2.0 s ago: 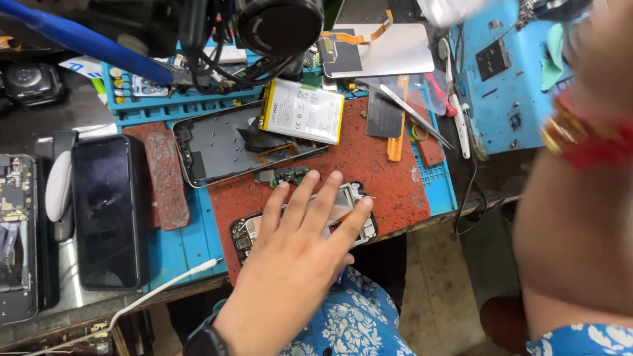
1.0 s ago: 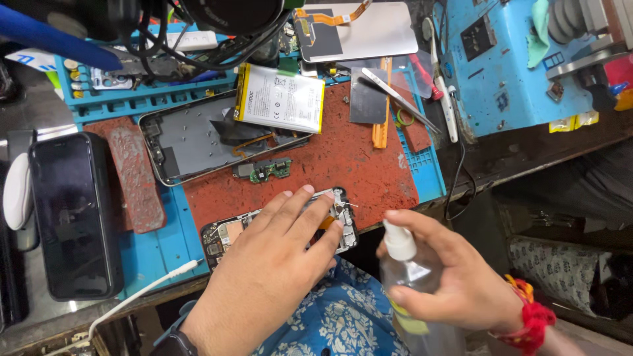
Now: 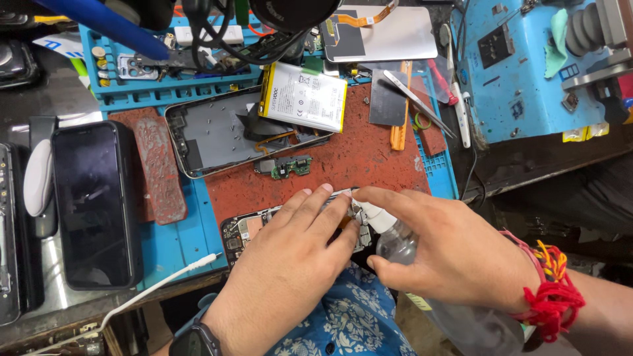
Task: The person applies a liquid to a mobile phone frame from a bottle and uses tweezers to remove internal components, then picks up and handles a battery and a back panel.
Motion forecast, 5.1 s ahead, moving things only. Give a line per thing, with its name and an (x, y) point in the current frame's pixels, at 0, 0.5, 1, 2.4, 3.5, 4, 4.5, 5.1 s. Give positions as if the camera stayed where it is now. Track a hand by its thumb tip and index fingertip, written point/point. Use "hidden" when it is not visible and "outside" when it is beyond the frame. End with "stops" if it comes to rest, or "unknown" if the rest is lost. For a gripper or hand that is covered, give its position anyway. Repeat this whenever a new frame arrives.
clear spray bottle with yellow label: (435, 289) (440, 293) (439, 294) (617, 136) (554, 142) stops
metal tweezers: (417, 103) (417, 103) (417, 103) (417, 103) (425, 106) (521, 183) (434, 253) (421, 268)
left hand: (334, 253)/(349, 218) (333, 255)/(350, 218) (333, 253)/(350, 217) (349, 268)/(355, 227) (345, 266)/(353, 223) (337, 261)/(349, 224) (339, 258)/(349, 223) (338, 256)/(347, 222)
right hand: (376, 264)/(362, 193) (375, 262)/(362, 193) (373, 264)/(360, 193) outside (438, 129)/(444, 106) (473, 187)/(501, 165) (385, 239)/(416, 225) (370, 242)/(390, 235)

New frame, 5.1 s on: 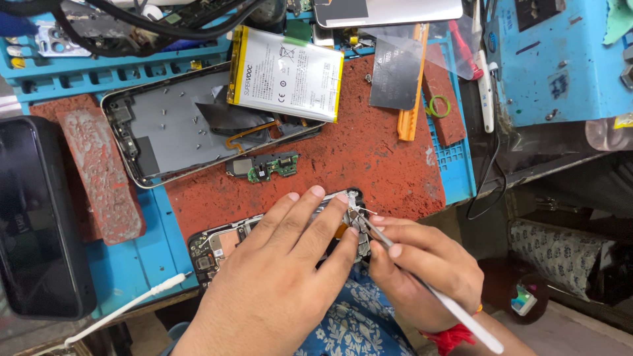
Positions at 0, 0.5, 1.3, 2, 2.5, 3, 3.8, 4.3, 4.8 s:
metal tweezers: (430, 287) (401, 289) (447, 268) (431, 284) (448, 250) (381, 290) (464, 218) (476, 247) (465, 215)
left hand: (332, 269)/(343, 227) (330, 271)/(343, 226) (329, 272)/(340, 229) (329, 272)/(342, 226) (327, 274)/(340, 228) (330, 271)/(340, 223) (341, 269)/(348, 238) (346, 279)/(352, 259) (348, 285)/(349, 269)
right hand: (370, 248)/(394, 244) (365, 259)/(369, 251) (377, 247)/(386, 238) (370, 252)/(378, 242) (380, 241)/(388, 231) (359, 261)/(360, 252) (406, 228)/(429, 207) (404, 239)/(436, 232) (403, 226)/(429, 216)

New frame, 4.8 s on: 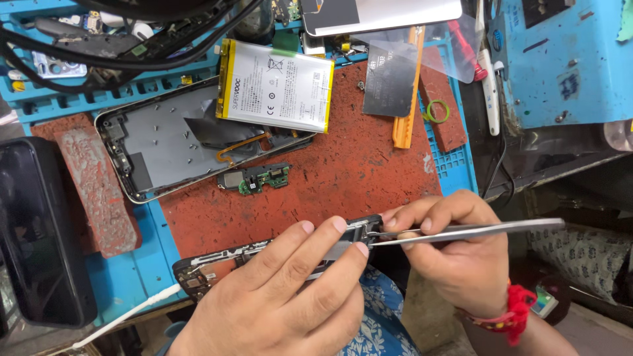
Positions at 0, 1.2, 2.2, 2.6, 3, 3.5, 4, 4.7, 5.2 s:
left hand: (342, 303)/(344, 287) (344, 305)/(338, 298) (344, 314)/(339, 303) (342, 312)/(337, 300) (341, 312)/(337, 301) (342, 313)/(337, 306) (339, 317)/(336, 308) (338, 321)/(337, 311) (338, 323)/(337, 312)

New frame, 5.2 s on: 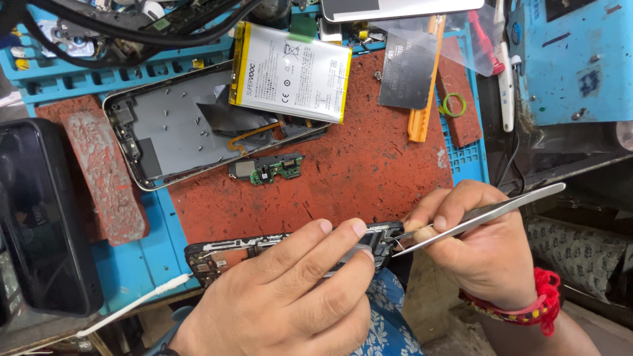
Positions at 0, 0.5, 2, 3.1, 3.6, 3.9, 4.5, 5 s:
metal tweezers: (479, 219) (478, 217) (481, 225) (385, 237) (383, 231) (393, 212) (480, 197) (479, 223)
opened phone frame with circuit board: (294, 254) (294, 253) (291, 250) (277, 254) (275, 254) (276, 254) (283, 248) (289, 249)
left hand: (352, 315)/(350, 303) (353, 312)/(352, 302) (349, 299)/(348, 285) (345, 276)/(349, 251) (344, 273)/(346, 251) (344, 272)/(346, 252) (344, 282)/(345, 244) (350, 293)/(349, 254)
right hand: (424, 238)/(444, 227) (425, 235)/(444, 224) (418, 231)/(444, 229) (364, 231)/(371, 205) (362, 224)/(366, 206) (363, 220)/(367, 205) (467, 207)/(447, 199) (418, 225)/(440, 214)

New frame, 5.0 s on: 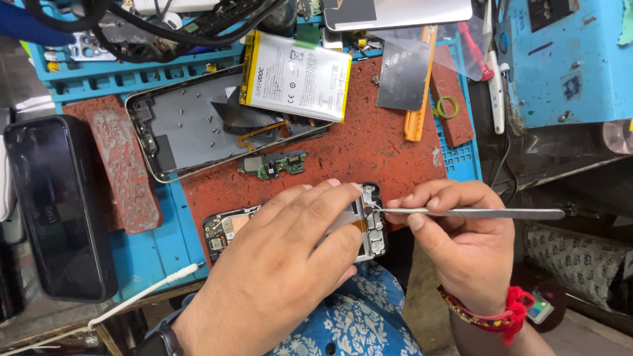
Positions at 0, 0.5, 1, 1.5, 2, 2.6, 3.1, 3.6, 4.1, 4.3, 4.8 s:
metal tweezers: (471, 213) (482, 217) (487, 223) (495, 213) (499, 214) (488, 208) (478, 192) (474, 192) (477, 189) (528, 189) (391, 249)
opened phone frame with circuit board: (295, 233) (297, 238) (298, 241) (303, 245) (298, 243) (302, 246) (301, 245) (299, 245) (294, 241) (292, 240) (290, 238)
left hand: (351, 276)/(350, 237) (345, 274)/(347, 254) (347, 284)/(352, 259) (349, 288)/(358, 266) (352, 277)/(370, 246) (352, 281)/(377, 248) (365, 278)/(381, 242) (359, 279)/(377, 244) (352, 270)/(368, 241) (351, 270)/(363, 242) (346, 265)/(351, 239)
right hand: (415, 217)/(435, 205) (426, 226)/(452, 209) (427, 228)/(465, 201) (437, 229)/(464, 201) (438, 226)/(461, 211) (429, 227)/(451, 207) (428, 218)/(444, 200) (427, 219)/(442, 199) (439, 202)/(450, 188) (491, 197)/(483, 192) (373, 234)/(368, 206)

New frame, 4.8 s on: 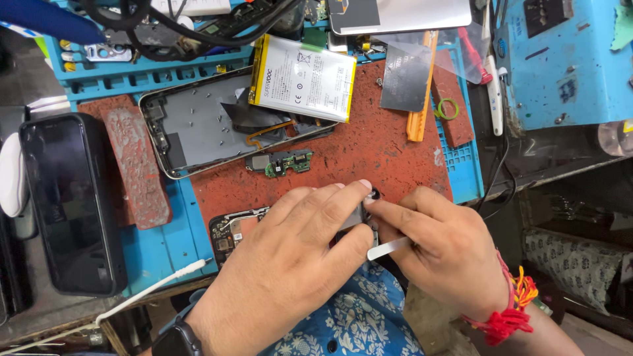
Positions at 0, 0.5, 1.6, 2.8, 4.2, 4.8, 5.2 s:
metal tweezers: (394, 246) (436, 218) (573, 206) hidden (526, 230) (521, 276) (518, 307)
left hand: (351, 259)/(356, 234) (347, 257)/(351, 229) (294, 295)/(280, 279) (353, 280)/(345, 208) (282, 302)/(216, 227) (272, 320)/(178, 293) (230, 340)/(176, 345)
right hand: (376, 232)/(371, 204) (398, 217)/(400, 211) (505, 214)/(494, 202) (446, 236)/(445, 220) (451, 219)/(458, 210) (413, 270)/(422, 260) (431, 258)/(437, 250)

